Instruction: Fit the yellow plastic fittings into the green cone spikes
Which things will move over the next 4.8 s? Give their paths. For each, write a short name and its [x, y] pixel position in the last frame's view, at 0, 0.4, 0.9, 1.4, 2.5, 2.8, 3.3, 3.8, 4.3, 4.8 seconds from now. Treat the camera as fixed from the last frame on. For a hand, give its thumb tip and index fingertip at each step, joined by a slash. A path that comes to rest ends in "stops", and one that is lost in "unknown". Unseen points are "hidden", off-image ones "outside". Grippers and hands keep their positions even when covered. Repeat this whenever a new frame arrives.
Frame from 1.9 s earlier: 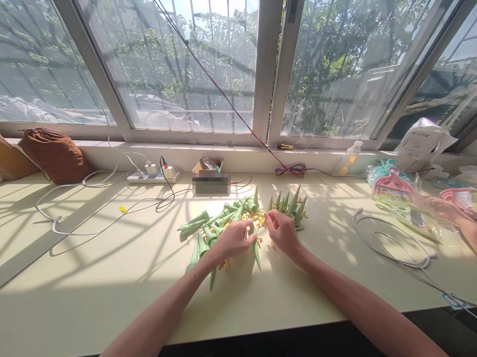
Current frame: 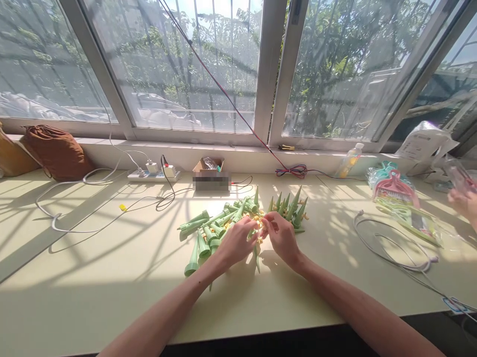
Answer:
green cone spike: [256, 256] [258, 256] [257, 256] [255, 258] [250, 246] stops
left hand: [258, 233]/[258, 236] [257, 235]/[258, 236] [260, 236]/[263, 241] [258, 232]/[257, 243] [253, 223]/[254, 220] [249, 221]/[252, 219] [249, 220]/[250, 217] [251, 221]/[253, 220] stops
right hand: [264, 220]/[264, 225] [265, 218]/[266, 222] [265, 219]/[265, 224] [262, 223]/[261, 226] [260, 223]/[260, 218] [259, 223]/[256, 223] [259, 225]/[253, 224] [258, 224]/[253, 225] [257, 226]/[253, 227] [257, 227]/[251, 228]

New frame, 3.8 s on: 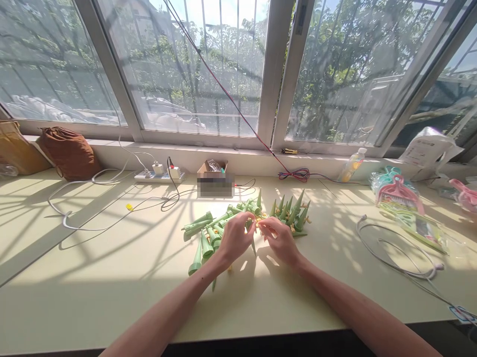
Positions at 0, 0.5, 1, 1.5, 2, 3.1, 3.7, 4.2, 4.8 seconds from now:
right hand: [261, 226]/[256, 227] [260, 227]/[256, 229] [260, 229]/[254, 230] [259, 228]/[258, 231] [258, 228]/[257, 232] [259, 229]/[257, 229] [259, 226]/[260, 235] [260, 226]/[263, 240] [259, 226]/[264, 241]

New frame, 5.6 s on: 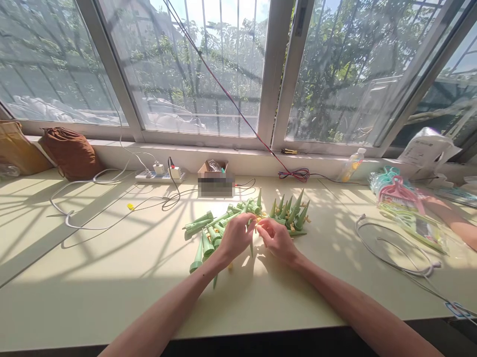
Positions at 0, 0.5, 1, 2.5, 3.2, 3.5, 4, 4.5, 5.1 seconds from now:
green cone spike: [251, 246] [253, 246] [253, 236] [254, 243] [253, 241] [255, 242] [253, 223] [269, 218] [278, 225]
left hand: [254, 222]/[258, 222] [255, 222]/[259, 223] [259, 232]/[263, 225] [260, 232]/[263, 225] [259, 232]/[264, 224] [261, 233]/[264, 224] [257, 213]/[250, 212] [261, 218]/[260, 216] [268, 234]/[271, 228]
right hand: [258, 228]/[258, 230] [261, 226]/[260, 233] [262, 223]/[265, 235] [264, 221]/[271, 237] [265, 221]/[272, 237] [266, 220]/[272, 237] [258, 234]/[257, 224] [281, 220]/[277, 220] [286, 214]/[284, 214]

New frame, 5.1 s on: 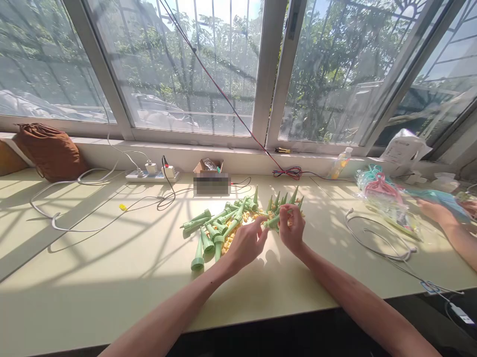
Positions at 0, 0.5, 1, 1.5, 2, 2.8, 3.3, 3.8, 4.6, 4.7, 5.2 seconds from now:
green cone spike: [274, 220] [283, 208] [277, 202] [277, 201] [277, 200] [275, 200] [273, 196] stops
left hand: [266, 230]/[269, 223] [278, 257]/[277, 263] [278, 257]/[276, 265] [278, 258]/[274, 267] stops
right hand: [282, 210]/[280, 210] [289, 199]/[288, 199] [280, 191]/[280, 192] [279, 191]/[281, 186] [281, 191]/[281, 186] [280, 192]/[279, 184] [278, 194]/[277, 180] [266, 210]/[262, 208] [273, 221]/[263, 216] stops

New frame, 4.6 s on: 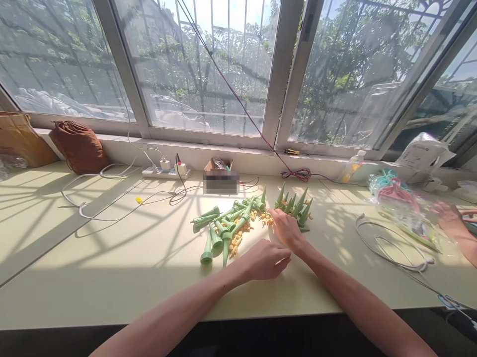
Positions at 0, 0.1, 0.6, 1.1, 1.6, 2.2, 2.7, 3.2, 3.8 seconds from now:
green cone spike: hidden hidden hidden hidden hidden [276, 213] [277, 213] [283, 214] [284, 218]
left hand: [285, 259]/[277, 267] [285, 260]/[277, 267] [284, 259]/[277, 267] [284, 258]/[278, 266] [283, 255]/[277, 263] [272, 223]/[272, 225] [277, 228]/[275, 217] [277, 233]/[274, 220] [274, 232]/[276, 230]
right hand: [280, 221]/[270, 216] [279, 221]/[270, 215] [280, 220]/[271, 216] [278, 219]/[270, 216] [276, 216]/[266, 211] [285, 211]/[286, 205] [286, 212]/[288, 205] [282, 208]/[281, 205] [284, 206]/[283, 205]

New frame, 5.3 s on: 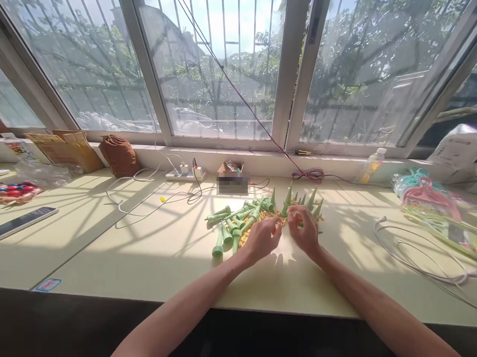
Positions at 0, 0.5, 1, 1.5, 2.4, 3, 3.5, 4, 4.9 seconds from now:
green cone spike: [273, 197] [273, 197] [271, 195] [270, 182] [265, 218] [265, 224] [264, 225] [264, 225] [260, 221]
left hand: [279, 229]/[283, 227] [260, 213]/[264, 213] [275, 195]/[269, 192] [275, 176]/[269, 183] [269, 218]/[265, 227] [270, 221]/[264, 230] [267, 219]/[260, 230] [269, 226]/[263, 232] [265, 214]/[256, 225]
right hand: [291, 216]/[289, 214] [278, 224]/[274, 224] [270, 230]/[266, 231] [272, 229]/[267, 230] [270, 227]/[266, 230] [273, 225]/[267, 224] [278, 223]/[271, 216] [283, 223]/[276, 218] [283, 224]/[279, 227]

